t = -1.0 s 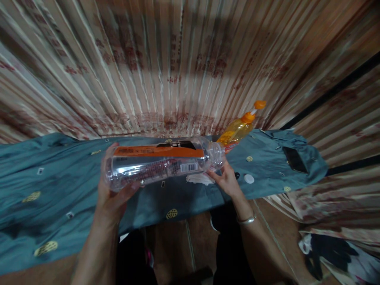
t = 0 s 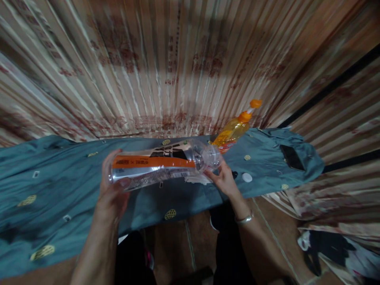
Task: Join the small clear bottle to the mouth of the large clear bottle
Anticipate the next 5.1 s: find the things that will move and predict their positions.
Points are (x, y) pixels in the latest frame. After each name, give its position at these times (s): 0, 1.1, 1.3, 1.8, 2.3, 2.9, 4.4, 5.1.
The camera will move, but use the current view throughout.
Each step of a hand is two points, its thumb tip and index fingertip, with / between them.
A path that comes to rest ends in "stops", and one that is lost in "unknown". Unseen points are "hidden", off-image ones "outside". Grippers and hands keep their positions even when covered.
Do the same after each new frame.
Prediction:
large clear bottle with orange and silver label: (157, 164) (153, 161) (153, 161) (152, 160) (147, 160) (143, 159) (150, 162) (151, 162)
left hand: (134, 177)/(120, 152) (129, 171)/(119, 154) (130, 172)/(110, 150) (134, 176)/(113, 151) (132, 179)/(102, 146) (129, 180)/(95, 144) (137, 184)/(108, 152) (139, 185)/(108, 153)

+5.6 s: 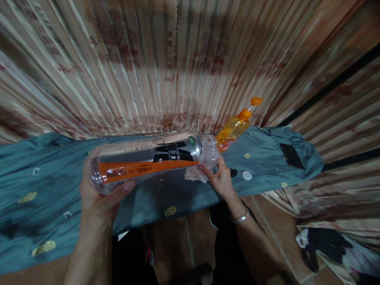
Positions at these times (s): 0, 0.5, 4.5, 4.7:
large clear bottle with orange and silver label: (150, 159) (150, 159) (167, 151) (167, 150)
left hand: (137, 183)/(104, 148) (137, 182)/(106, 147) (148, 171)/(122, 139) (147, 170)/(123, 137)

